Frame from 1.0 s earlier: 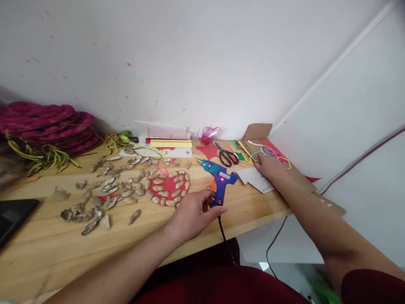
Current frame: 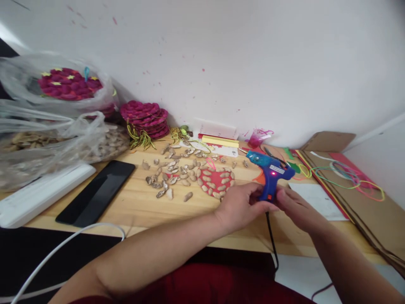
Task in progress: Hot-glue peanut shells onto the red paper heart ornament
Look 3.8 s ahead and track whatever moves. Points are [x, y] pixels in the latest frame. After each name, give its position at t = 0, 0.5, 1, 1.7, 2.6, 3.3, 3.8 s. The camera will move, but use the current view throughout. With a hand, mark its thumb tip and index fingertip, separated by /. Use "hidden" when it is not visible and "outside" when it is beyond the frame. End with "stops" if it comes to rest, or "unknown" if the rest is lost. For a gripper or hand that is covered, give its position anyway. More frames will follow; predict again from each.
blue hot glue gun: [271, 171] [260, 156] [267, 150] [269, 158] [272, 158] [260, 159] [270, 156]
left hand: [282, 207]/[270, 194] [268, 187]/[263, 184] [270, 190]/[270, 188] [277, 214]/[276, 211] [260, 200]/[255, 199] [198, 180]/[202, 165] [204, 169]/[202, 169]
right hand: [272, 189]/[261, 196] [249, 175]/[242, 177] [255, 165]/[252, 167] [253, 163]/[255, 174] [255, 164]/[254, 175] [246, 167]/[242, 173] [255, 161]/[252, 167]

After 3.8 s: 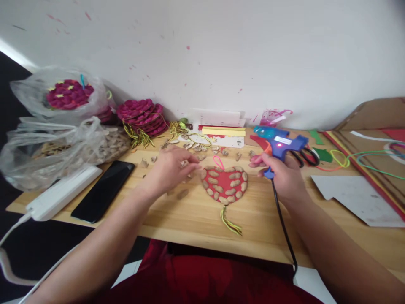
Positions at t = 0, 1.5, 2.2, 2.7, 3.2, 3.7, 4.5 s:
blue hot glue gun: [280, 144] [264, 148] [262, 149] [262, 149] [260, 150] [266, 147] [264, 148]
left hand: [199, 165]/[197, 164] [196, 180]/[195, 182] [223, 179]/[219, 181] [218, 179]/[220, 180] [219, 181]/[219, 181] [213, 168]/[213, 171] [216, 176]/[220, 176]
right hand: [259, 152]/[257, 159] [249, 160]/[246, 166] [248, 161]/[247, 169] [247, 160]/[248, 169] [246, 161]/[247, 169] [249, 157]/[249, 166] [248, 158]/[248, 167]

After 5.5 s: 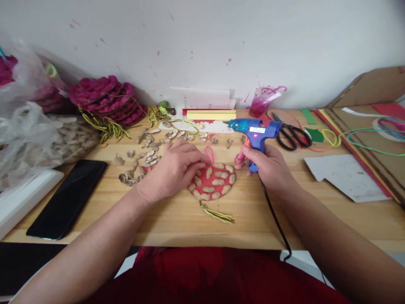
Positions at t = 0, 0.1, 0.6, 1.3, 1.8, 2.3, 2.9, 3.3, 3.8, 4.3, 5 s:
left hand: [205, 163]/[210, 164] [207, 170]/[212, 168] [208, 176]/[210, 175] [172, 146]/[170, 142] [176, 159]/[179, 155] [181, 151]/[182, 150] [180, 149]/[182, 151] [156, 131]/[159, 137] [159, 170]/[162, 169] [157, 171]/[163, 173] [154, 171]/[163, 170]

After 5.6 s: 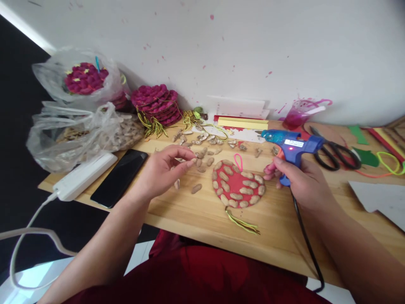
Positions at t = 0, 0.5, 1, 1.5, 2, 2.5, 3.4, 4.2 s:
peanut shell: [193, 160] [225, 176] [238, 183] stops
left hand: [194, 162]/[193, 159] [225, 178]/[228, 166] [237, 185]/[251, 181] [222, 167]/[223, 167] [170, 161]/[170, 163] [161, 163]/[167, 159] [168, 160]/[170, 164] [165, 150]/[171, 149]

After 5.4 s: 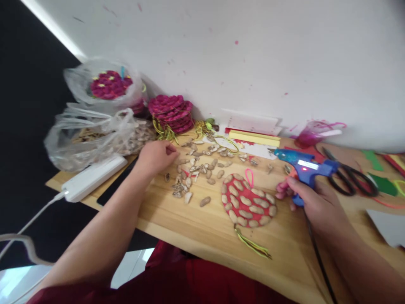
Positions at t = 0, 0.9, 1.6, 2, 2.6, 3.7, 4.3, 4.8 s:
small peanut shell piece: [176, 152] [213, 186] [213, 192] [252, 192] [252, 194] stops
left hand: [176, 154]/[174, 154] [210, 187]/[210, 187] [211, 189]/[210, 191] [248, 190]/[247, 192] [249, 191]/[249, 193] [244, 195]/[247, 201] [245, 195]/[249, 204] [242, 189]/[250, 194]

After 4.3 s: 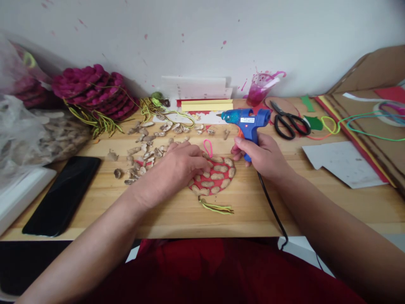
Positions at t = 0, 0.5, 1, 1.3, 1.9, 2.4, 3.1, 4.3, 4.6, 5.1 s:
blue hot glue gun: [247, 122] [248, 121] [251, 120] [252, 120] [293, 102] [273, 109] [267, 123] [266, 124] [267, 126] [250, 134]
small peanut shell piece: [209, 166] [210, 164] [210, 164] [210, 164] [210, 164] [212, 160] [224, 131] [212, 148] [211, 147] [213, 134]
left hand: [202, 166]/[209, 173] [198, 161]/[207, 164] [193, 186]/[199, 146] [198, 187]/[207, 146] [202, 150]/[203, 154] [206, 157]/[207, 160] [219, 135]/[221, 132] [208, 149]/[209, 154] [207, 147]/[209, 154] [213, 131]/[219, 132]
right hand: [231, 137]/[234, 145] [232, 138]/[235, 146] [233, 136]/[237, 141] [236, 136]/[238, 142] [264, 119]/[262, 130] [254, 129]/[265, 127] [247, 135]/[250, 130] [252, 131]/[275, 116] [250, 131]/[276, 121] [244, 136]/[251, 136]

